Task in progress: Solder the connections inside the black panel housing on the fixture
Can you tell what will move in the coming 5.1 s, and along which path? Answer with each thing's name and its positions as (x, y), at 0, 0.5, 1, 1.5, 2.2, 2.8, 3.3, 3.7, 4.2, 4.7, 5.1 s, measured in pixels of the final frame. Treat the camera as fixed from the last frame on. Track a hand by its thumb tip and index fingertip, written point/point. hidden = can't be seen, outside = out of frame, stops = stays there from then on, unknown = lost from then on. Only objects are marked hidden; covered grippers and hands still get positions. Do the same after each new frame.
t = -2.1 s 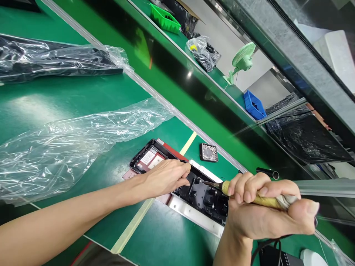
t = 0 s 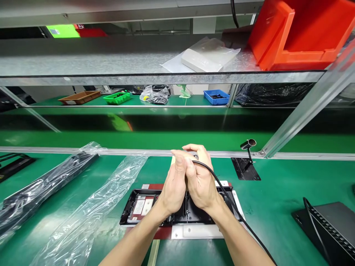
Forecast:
left hand: (178, 156)/(197, 159) (175, 156)/(200, 157) (174, 158)/(201, 159) (176, 157)/(206, 167) (176, 158)/(202, 165) (177, 156)/(206, 168) (175, 156)/(204, 172) (175, 158)/(197, 171) (176, 159)/(193, 170) (176, 158)/(195, 170) (175, 159)/(189, 173)
right hand: (187, 160)/(174, 152) (185, 161)/(171, 156) (184, 162)/(170, 161) (183, 163)/(174, 169) (184, 164)/(172, 169) (182, 164)/(169, 165) (182, 164)/(175, 171) (182, 164)/(179, 174) stops

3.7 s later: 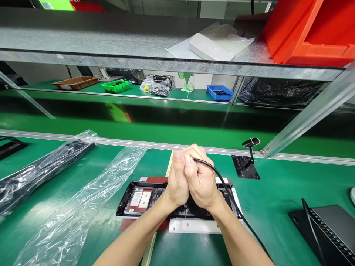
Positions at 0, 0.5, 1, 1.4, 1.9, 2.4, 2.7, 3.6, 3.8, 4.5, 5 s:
left hand: (178, 152)/(200, 167) (178, 153)/(195, 166) (178, 153)/(197, 165) (178, 153)/(191, 168) (178, 153)/(191, 170) (180, 153)/(195, 170) (180, 153)/(193, 170) (175, 152)/(193, 169) (176, 152)/(194, 169) (177, 151)/(192, 171) (177, 152)/(191, 171)

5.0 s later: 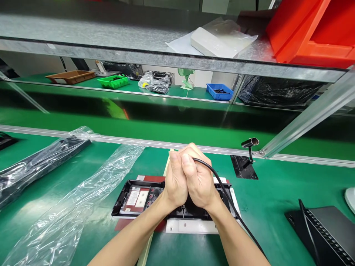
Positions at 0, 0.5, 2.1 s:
left hand: (176, 152)/(191, 171) (178, 150)/(188, 170) (184, 153)/(189, 169)

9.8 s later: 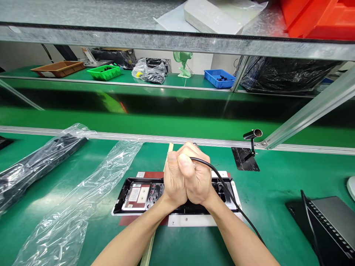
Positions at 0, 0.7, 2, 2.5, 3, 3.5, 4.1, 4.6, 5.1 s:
yellow-handled corded soldering iron: (186, 168) (187, 169) (164, 182) (159, 184) (161, 184) (159, 186) (157, 185) stops
left hand: (178, 153)/(195, 166) (184, 160)/(191, 160) (155, 185)/(152, 196) (159, 196)/(155, 196) (159, 195)/(155, 197) stops
right hand: (180, 157)/(183, 172) (179, 158)/(181, 172) (176, 157)/(170, 175) (172, 158)/(167, 178) (174, 160)/(170, 179) (171, 162)/(168, 181) (169, 162)/(166, 180) (163, 164)/(166, 182) (163, 163)/(165, 182)

